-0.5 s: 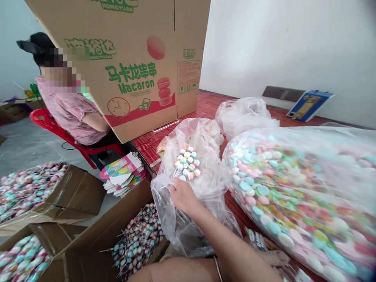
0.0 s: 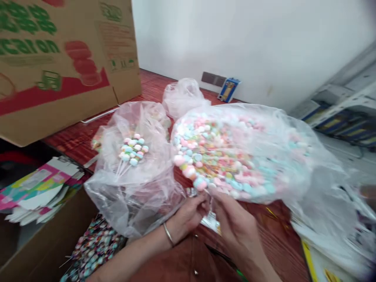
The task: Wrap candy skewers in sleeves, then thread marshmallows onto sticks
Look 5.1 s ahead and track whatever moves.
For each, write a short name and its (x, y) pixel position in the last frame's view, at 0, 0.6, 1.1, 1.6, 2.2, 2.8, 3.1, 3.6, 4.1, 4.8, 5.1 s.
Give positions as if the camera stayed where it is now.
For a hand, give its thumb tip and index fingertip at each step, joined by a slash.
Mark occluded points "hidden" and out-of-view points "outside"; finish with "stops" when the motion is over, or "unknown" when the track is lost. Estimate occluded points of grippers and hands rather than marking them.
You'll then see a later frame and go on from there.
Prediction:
pink and blue candy skewer: (190, 172) (262, 233) (259, 240) (254, 248) (248, 249) (263, 241) (256, 241) (239, 226) (232, 218) (232, 216) (231, 214)
clear printed candy sleeve: hidden (214, 202) (215, 201) (216, 204) (217, 202) (216, 200) (217, 200) (223, 196) (219, 189) (223, 190) (226, 188)
right hand: (214, 206)/(204, 194) (302, 281)/(290, 268) outside/(287, 273) outside outside outside/(282, 281) (292, 280)/outside (268, 273)/(261, 262) (245, 252)/(237, 261) (246, 238)/(233, 251) (239, 242)/(235, 244)

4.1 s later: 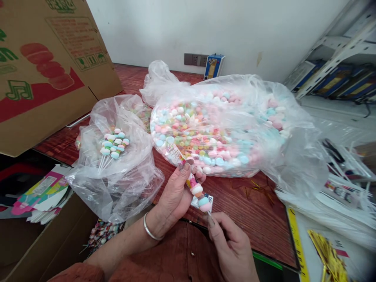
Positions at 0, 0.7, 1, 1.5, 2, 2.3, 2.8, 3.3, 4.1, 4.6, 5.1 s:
pink and blue candy skewer: (197, 190) (196, 188) (197, 187) (196, 186) (198, 183) (194, 172) (200, 171) (205, 181) (211, 183) (222, 184) (223, 173)
clear printed candy sleeve: (183, 165) (186, 165) (188, 163) (185, 170) (196, 177) (194, 172) (200, 171) (205, 181) (211, 183) (222, 184) (223, 173)
left hand: (190, 163)/(192, 162) (189, 163)/(196, 170) (193, 164)/(201, 173) (193, 160)/(193, 158) (206, 172)/(208, 177) (214, 185)/(223, 183) (213, 188)/(212, 184) (216, 206)/(219, 199) (203, 187)/(202, 194) (205, 187)/(212, 183) (213, 179)/(213, 180)
right hand: (209, 218)/(204, 227) (210, 206)/(200, 219) (206, 211)/(204, 214) (213, 206)/(209, 205) (212, 206)/(207, 207) (216, 193)/(209, 191) (218, 195)/(214, 207) (216, 202)/(208, 211) (240, 187)/(234, 186) (218, 188)/(214, 197) (214, 186)/(211, 187)

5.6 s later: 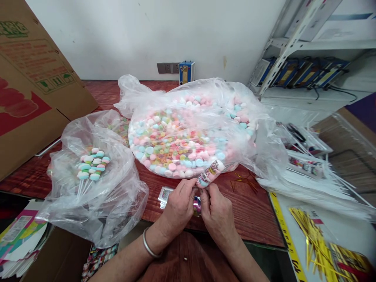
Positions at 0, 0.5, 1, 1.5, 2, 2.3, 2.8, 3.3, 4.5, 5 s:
pink and blue candy skewer: (209, 175) (205, 173) (204, 193) (164, 220) hidden hidden hidden hidden hidden hidden
clear printed candy sleeve: (209, 175) (205, 173) (204, 193) (164, 220) hidden hidden hidden hidden hidden hidden
clear printed candy sleeve: hidden hidden hidden hidden (176, 198) (173, 196) (185, 190) (178, 192) (167, 189) (168, 187)
single gold twist tie: (197, 188) (198, 187) (206, 207) hidden hidden hidden hidden hidden hidden hidden
left hand: (196, 189)/(202, 182) (199, 185)/(205, 179) (196, 203)/(214, 204) (168, 226)/(173, 189) unknown
right hand: (203, 189)/(199, 193) (203, 190)/(199, 194) (207, 209)/(207, 220) (177, 219)/(174, 226) (193, 198)/(190, 200) (196, 199)/(190, 198) (193, 194)/(192, 193) (193, 193)/(197, 207) (186, 196)/(182, 187) (77, 187)/(86, 188)

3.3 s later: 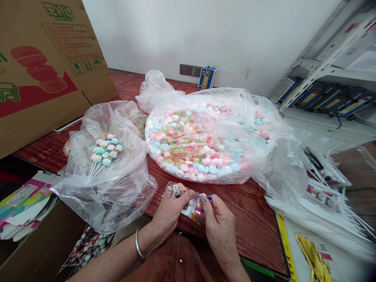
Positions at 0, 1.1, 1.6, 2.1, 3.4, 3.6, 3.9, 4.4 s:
clear printed candy sleeve: (187, 193) (177, 188) (176, 187) (176, 185) (182, 190) (184, 192) stops
white, blue and green candy skewer: hidden hidden (95, 153) (164, 160) (219, 219) (222, 222) (225, 220) (221, 227)
left hand: (194, 189)/(186, 199) (182, 182)/(180, 189) unknown
right hand: (203, 198)/(204, 213) (195, 200)/(193, 190) (89, 168)/(97, 171) (179, 183)/(171, 177) (248, 255)/(238, 235) (249, 256)/(238, 241) (253, 256)/(242, 241) (246, 253)/(236, 258)

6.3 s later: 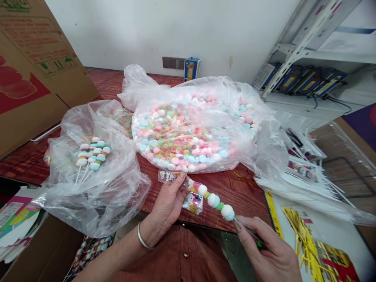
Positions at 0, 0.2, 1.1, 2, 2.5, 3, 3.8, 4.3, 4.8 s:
clear printed candy sleeve: (179, 180) (181, 181) (183, 178) (189, 171) (193, 168) (187, 166) (189, 169) (199, 174) (199, 175)
white, blue and green candy skewer: (214, 201) (212, 203) (201, 197) (200, 189) (203, 182) (200, 182) (198, 181) (198, 174) (197, 175)
left hand: (186, 174)/(182, 173) (187, 175)/(183, 175) (191, 171)/(190, 174) (194, 163)/(196, 169) (202, 169)/(206, 171) (189, 160)/(194, 161) (191, 153)/(193, 158) (206, 163)/(206, 171) (202, 161)/(206, 170)
right hand: (237, 227)/(233, 222) (233, 226)/(232, 233) (220, 219)/(218, 227) (213, 215)/(209, 215) (215, 204)/(209, 201) (217, 208)/(214, 198) (211, 208)/(206, 217) (210, 198)/(204, 212) (214, 203)/(206, 208)

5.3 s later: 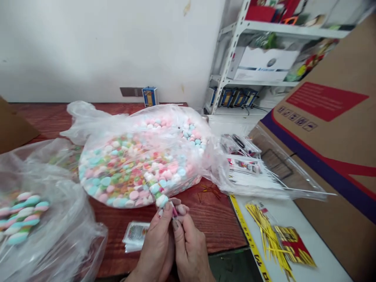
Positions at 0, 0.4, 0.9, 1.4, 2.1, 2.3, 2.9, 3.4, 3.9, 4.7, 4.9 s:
clear printed candy sleeve: (157, 192) (170, 197) (174, 204) (175, 196) (178, 196) (181, 196) (179, 196) (190, 197) (190, 194) (180, 185) (168, 189)
white, blue and green candy skewer: (157, 192) (170, 197) (174, 204) (175, 196) (178, 196) (181, 196) (179, 196) (190, 197) (190, 194) (180, 185) (168, 189)
red and gold twist tie packet: (294, 244) (294, 244) (294, 244) (293, 243) (322, 241) (346, 222) (226, 154) (226, 154) (226, 154) (226, 154) hidden
bunch of gold twist ties: (267, 233) (267, 233) (267, 233) (267, 233) (267, 233) (267, 233) (267, 233) (265, 232) (261, 217) stops
left hand: (174, 202)/(179, 203) (183, 216)/(187, 205) (185, 227)/(186, 224) (181, 215)/(180, 212) (184, 216)/(183, 213) (186, 217)/(186, 215) (187, 215)/(187, 215) (198, 217)/(196, 216) (198, 215)/(195, 213) (190, 202)/(190, 201) (178, 207)/(179, 205)
right hand: (177, 223)/(170, 222) (187, 211)/(181, 223) (184, 226)/(183, 243) (296, 240)/(299, 240) (328, 247)/(331, 248) (339, 216)/(347, 215) (242, 149)/(244, 153) (276, 262)/(292, 261) (278, 241)/(275, 242) (196, 230)/(191, 228) (180, 227)/(177, 237)

